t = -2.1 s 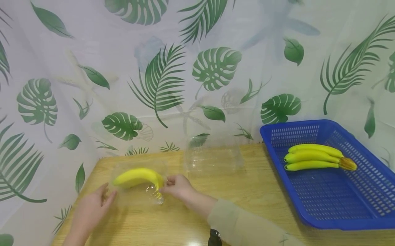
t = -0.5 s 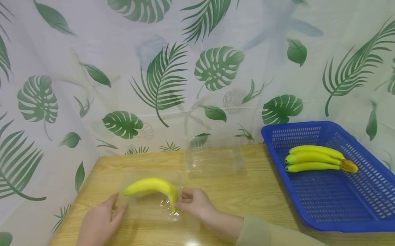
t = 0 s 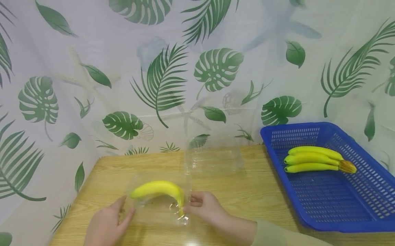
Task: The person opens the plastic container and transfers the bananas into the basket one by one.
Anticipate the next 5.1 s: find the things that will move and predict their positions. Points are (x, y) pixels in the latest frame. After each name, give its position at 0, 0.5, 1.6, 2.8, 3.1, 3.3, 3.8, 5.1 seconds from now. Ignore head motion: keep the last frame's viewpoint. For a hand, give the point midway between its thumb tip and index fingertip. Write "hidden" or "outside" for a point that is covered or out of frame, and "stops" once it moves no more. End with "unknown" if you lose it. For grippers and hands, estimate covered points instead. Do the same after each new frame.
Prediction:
clear plastic clamshell container: (159, 199) (169, 201) (194, 202) (217, 198) (219, 197) stops
single yellow banana: (159, 187) (169, 188) (193, 188) (215, 183) (218, 182) stops
left hand: (143, 196) (151, 199) (174, 199) (192, 194) (194, 195) (194, 195) (193, 190) (231, 189)
right hand: (194, 194) (204, 196) (230, 196) (252, 189) (255, 188) (255, 188) (257, 191) (265, 205)

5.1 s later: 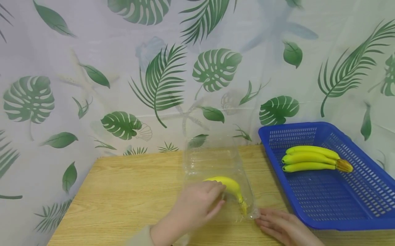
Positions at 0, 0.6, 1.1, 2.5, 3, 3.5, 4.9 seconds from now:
left hand: (229, 188) (245, 194) (254, 199) (256, 204) stops
right hand: (263, 204) (262, 209) (262, 208) (257, 206) stops

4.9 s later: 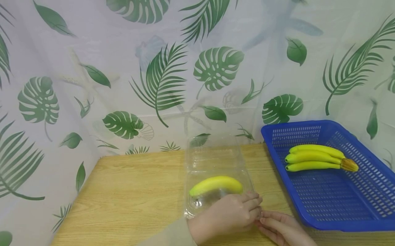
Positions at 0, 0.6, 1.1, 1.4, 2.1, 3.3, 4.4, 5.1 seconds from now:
left hand: (260, 206) (260, 206) (260, 204) (259, 204) (261, 204) (263, 206) (253, 202) (242, 196)
right hand: (259, 209) (259, 209) (259, 208) (259, 209) (258, 210) (258, 208) (251, 216) (243, 222)

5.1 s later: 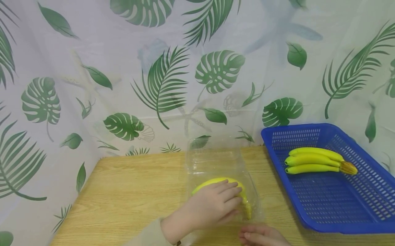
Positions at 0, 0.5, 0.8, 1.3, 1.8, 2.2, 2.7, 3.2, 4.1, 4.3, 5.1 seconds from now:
left hand: (242, 198) (231, 194) (223, 190) (210, 189) (205, 191) (201, 194) (200, 196) (198, 201) (199, 205) stops
right hand: (243, 225) (237, 226) (233, 226) (224, 227) (216, 228) (212, 226) (208, 222) (204, 217) (199, 214) stops

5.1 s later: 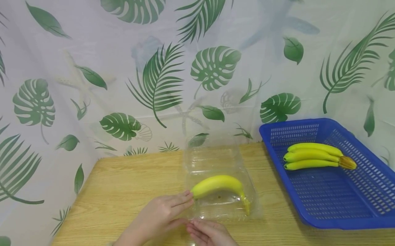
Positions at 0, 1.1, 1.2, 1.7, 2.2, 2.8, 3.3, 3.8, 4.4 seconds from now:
left hand: (198, 204) (199, 204) (199, 204) (200, 203) (199, 202) (202, 203) (197, 196) (195, 184) (194, 173)

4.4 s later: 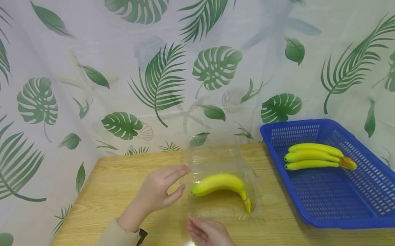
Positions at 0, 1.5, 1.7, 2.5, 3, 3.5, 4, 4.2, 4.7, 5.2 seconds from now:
left hand: (195, 172) (195, 150) (195, 149) (196, 143) stops
right hand: (196, 211) (196, 212) (196, 212) (197, 212) (196, 214) (195, 217) (194, 214) (196, 211) (205, 201) (215, 189)

